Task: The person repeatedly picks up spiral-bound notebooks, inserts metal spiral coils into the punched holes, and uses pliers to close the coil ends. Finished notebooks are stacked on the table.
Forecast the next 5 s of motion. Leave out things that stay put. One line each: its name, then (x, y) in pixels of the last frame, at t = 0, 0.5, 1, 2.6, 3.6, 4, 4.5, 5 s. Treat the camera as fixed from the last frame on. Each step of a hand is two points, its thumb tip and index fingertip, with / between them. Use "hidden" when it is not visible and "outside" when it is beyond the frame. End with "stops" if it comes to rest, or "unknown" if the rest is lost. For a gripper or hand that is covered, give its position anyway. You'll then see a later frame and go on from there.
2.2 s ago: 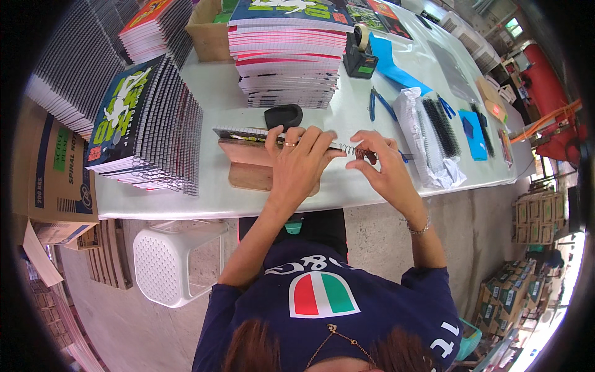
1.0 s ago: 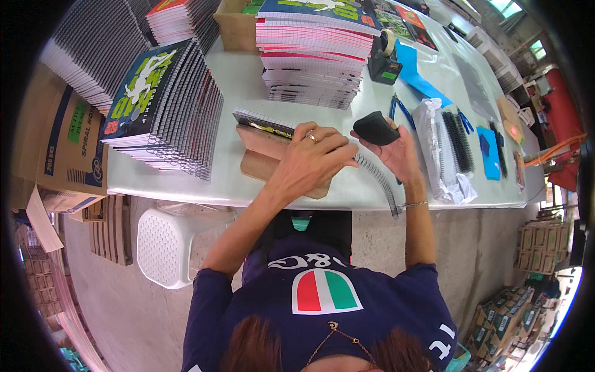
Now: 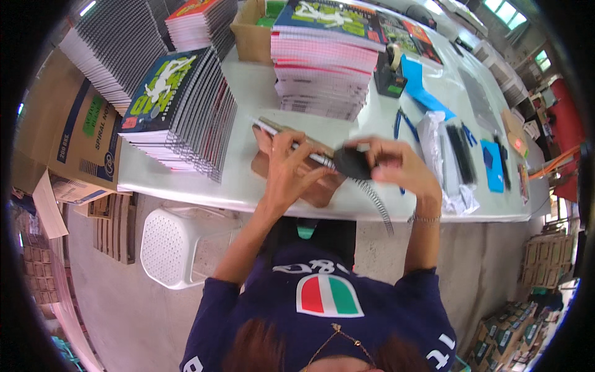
black rubber pad: (353, 163) (333, 189) (314, 152) (323, 112) (283, 100) (277, 109) (304, 125) (304, 125)
wooden notebook stand: (265, 163) (263, 161) (305, 187) (301, 172) (301, 172) (301, 172) (323, 173) (318, 173)
blue-handled pliers: (402, 188) (402, 188) (402, 188) (402, 188) (402, 188) (402, 188) (409, 168) (407, 165)
blue sports-cover notebook: (296, 143) (292, 145) (269, 132) (289, 150) (287, 149) (288, 145) (314, 143) (316, 144)
metal spiral coil: (370, 192) (368, 197) (352, 196) (310, 157) (298, 153) (295, 142) (328, 138) (327, 138)
left hand: (323, 175)/(318, 153) (319, 169)/(309, 141) (316, 172)/(291, 135) (257, 130)/(253, 114) (252, 126)/(243, 98) (256, 122)/(248, 97) (276, 144)/(265, 128) (273, 143)/(271, 133)
right hand: (373, 190)/(376, 175) (349, 211)/(354, 189) (325, 195)/(333, 175) (305, 115)/(320, 111) (281, 107)/(292, 112) (275, 111)/(286, 111) (387, 171)/(399, 156) (391, 165)/(402, 152)

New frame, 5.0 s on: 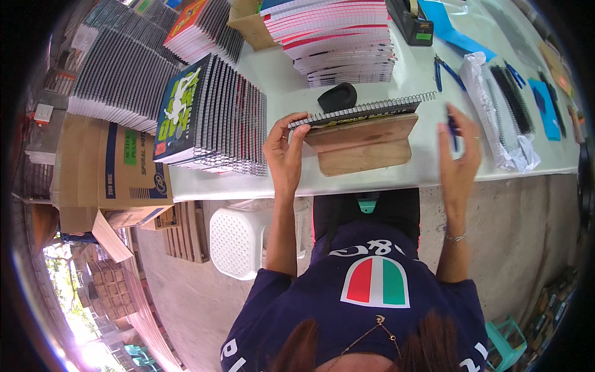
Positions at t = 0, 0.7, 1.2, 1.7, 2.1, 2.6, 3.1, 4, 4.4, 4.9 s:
wooden notebook stand: (363, 147) (374, 143) (353, 142) stops
blue-handled pliers: (453, 128) (316, 177) (451, 130) (459, 122) (464, 130) stops
blue sports-cover notebook: (354, 115) (364, 115) (363, 114) (165, 95) (181, 107) stops
blue sports-cover notebook: (296, 3) (296, 3) (296, 3) (296, 3) (296, 3) outside outside (424, 107) (329, 120) (339, 119)
metal spiral coil: (363, 108) (370, 107) (371, 106) (140, 93) hidden hidden hidden hidden hidden hidden
left hand: (306, 126)/(303, 116) (304, 136)/(305, 119) (303, 132)/(309, 114) (132, 139)/(132, 135) (149, 144)/(151, 144) (155, 145)/(158, 144) (144, 152)/(139, 151) (318, 139)/(288, 118) (305, 133)/(275, 104) (330, 133)/(280, 99)
right hand: (439, 126)/(448, 110) (307, 157)/(315, 148) (451, 115)/(459, 114) (453, 116)/(456, 107) (432, 22)/(429, 19) outside (443, 14)/(445, 10) (447, 123)/(453, 107) (477, 99)/(479, 76) (500, 80)/(499, 66)

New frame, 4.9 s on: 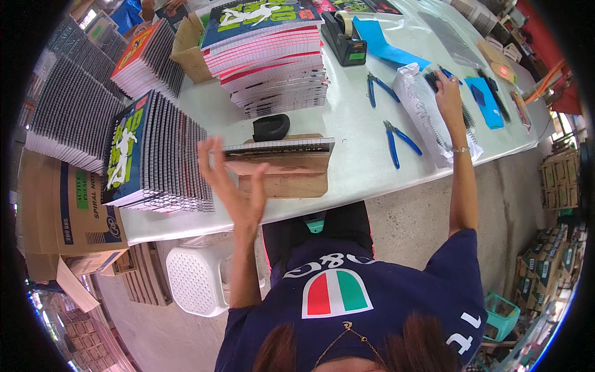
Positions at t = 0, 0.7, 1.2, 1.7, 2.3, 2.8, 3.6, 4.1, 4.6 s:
black rubber pad: (271, 127) (271, 127) (271, 127) (274, 125) (345, 132) (337, 143) (317, 190) (290, 192) (299, 162)
wooden notebook stand: (282, 172) (282, 172) (282, 172) (249, 176) (247, 180) (245, 188) (239, 184) (238, 185) (256, 192)
blue sports-cover notebook: (277, 148) (274, 149) (271, 149) (267, 146) (265, 147) (272, 151) (259, 154) (254, 148) (265, 151)
metal spiral coil: (437, 86) (368, 136) (358, 150) (368, 171) (375, 155) (378, 164) (373, 187) (352, 184) (342, 177)
left hand: (270, 162)/(220, 134) (336, 150)/(322, 143) (330, 161)/(332, 146) (328, 168)/(333, 151) (336, 166)/(334, 152) (317, 163)/(297, 149) (302, 170)/(289, 153) (301, 166)/(274, 144) (301, 166)/(272, 138)
right hand: (437, 85)/(435, 73) (352, 147)/(346, 137) (354, 153)/(349, 156) (279, 139)/(271, 126) (373, 119)/(354, 133) (355, 145)/(367, 140) (337, 190)/(348, 169) (317, 177)/(321, 165) (312, 170)/(327, 154)

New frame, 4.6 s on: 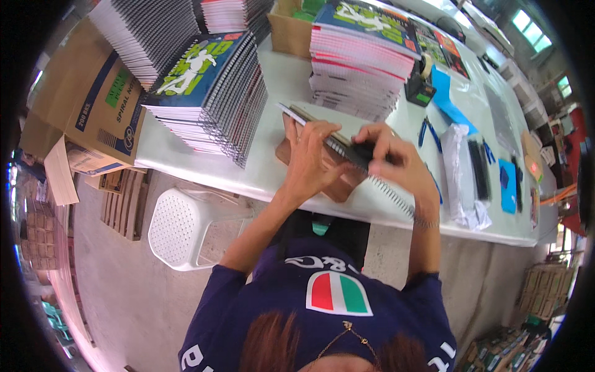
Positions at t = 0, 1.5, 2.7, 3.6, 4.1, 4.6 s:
black rubber pad: (363, 153) (344, 101) (338, 93) (314, 94) (316, 97) (328, 116)
wooden notebook stand: (302, 165) (322, 164) (321, 159) (321, 159) (321, 159) (346, 166)
blue sports-cover notebook: (321, 135) (330, 133) (329, 128) (329, 128) (329, 126) (355, 137)
metal spiral coil: (381, 186) (365, 149) (350, 132) (343, 128) (341, 125) (362, 131)
left hand: (344, 163)/(337, 126) (321, 130)/(300, 104) (298, 104)/(291, 79) (295, 102)/(292, 78) (297, 105)/(294, 85) (317, 132)/(311, 121)
right hand: (363, 168)/(380, 160) (335, 110)/(347, 110) (323, 96)/(329, 93) (308, 71)/(311, 83) (302, 90)/(309, 92) (420, 185)/(433, 174)

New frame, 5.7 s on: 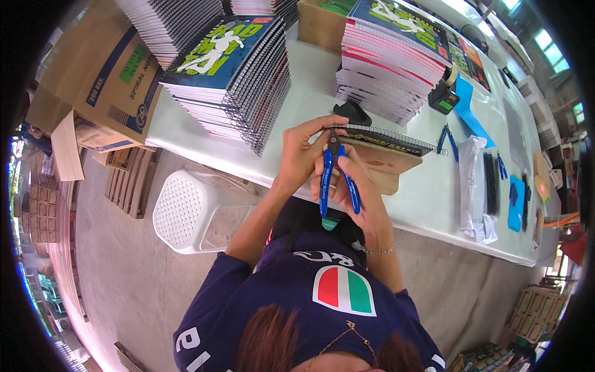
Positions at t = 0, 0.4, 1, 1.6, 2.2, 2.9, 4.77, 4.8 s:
wooden notebook stand: (377, 167) (368, 156) stops
blue-handled pliers: (337, 172) (444, 188) (441, 194) (447, 197) stops
blue sports-cover notebook: (381, 140) (376, 136) (183, 30) (228, 48) (226, 47) (222, 43) stops
blue sports-cover notebook: (400, 24) (400, 24) (400, 24) (400, 24) (400, 21) (454, 152) (375, 136) (374, 137)
metal spiral coil: (387, 134) (385, 131) (230, 17) (251, 50) stops
left hand: (329, 131)/(341, 119) (334, 129)/(337, 112) outside (208, 47)/(219, 31) (207, 48)/(213, 34) (306, 139)/(306, 112) (412, 165)/(402, 147) (411, 165)/(402, 149)
right hand: (346, 159)/(331, 148) (434, 189)/(448, 179) (432, 189)/(442, 182) (474, 101)/(470, 94) (447, 44)/(442, 49) (453, 170)/(464, 160) (436, 163)/(434, 149) (435, 163)/(433, 150)

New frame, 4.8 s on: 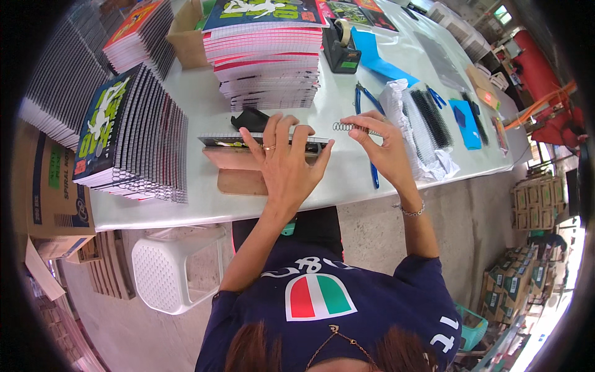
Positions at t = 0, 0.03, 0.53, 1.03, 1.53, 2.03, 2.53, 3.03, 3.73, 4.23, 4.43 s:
black rubber pad: (251, 120) (251, 120) (251, 120) (251, 120) (251, 120) (251, 120) (251, 120) (320, 123) (343, 163) (325, 158) (316, 149)
wooden notebook stand: (246, 167) (246, 167) (246, 167) (246, 167) (246, 167) (246, 167) (224, 172) (223, 169) (225, 176) (221, 178) (219, 176)
blue sports-cover notebook: (265, 142) (264, 144) (261, 146) (261, 156) (259, 156) (252, 143) (243, 148) (242, 147) (253, 149) stops
metal spiral coil: (361, 128) (360, 129) (352, 145) (356, 159) (347, 155) (344, 151) (352, 174) (352, 176) (380, 181) (350, 185) (346, 183)
left hand: (328, 146)/(309, 134) (327, 146)/(309, 136) (323, 154)/(313, 148) (315, 163)/(314, 153) (313, 166)/(316, 154) (322, 156)/(323, 141) (318, 175)/(322, 159) (323, 175)/(320, 162) (306, 169)/(285, 149) (298, 171)/(282, 151) (298, 172)/(281, 152)
right hand: (352, 133)/(345, 119) (350, 134)/(343, 120) (340, 155)/(337, 141) (339, 167)/(336, 159) (341, 160)/(334, 156) (340, 157)/(340, 152) (289, 128)/(279, 115) (334, 134)/(327, 117) (385, 168)/(347, 161) (336, 168)/(328, 149) (324, 156)/(326, 141)

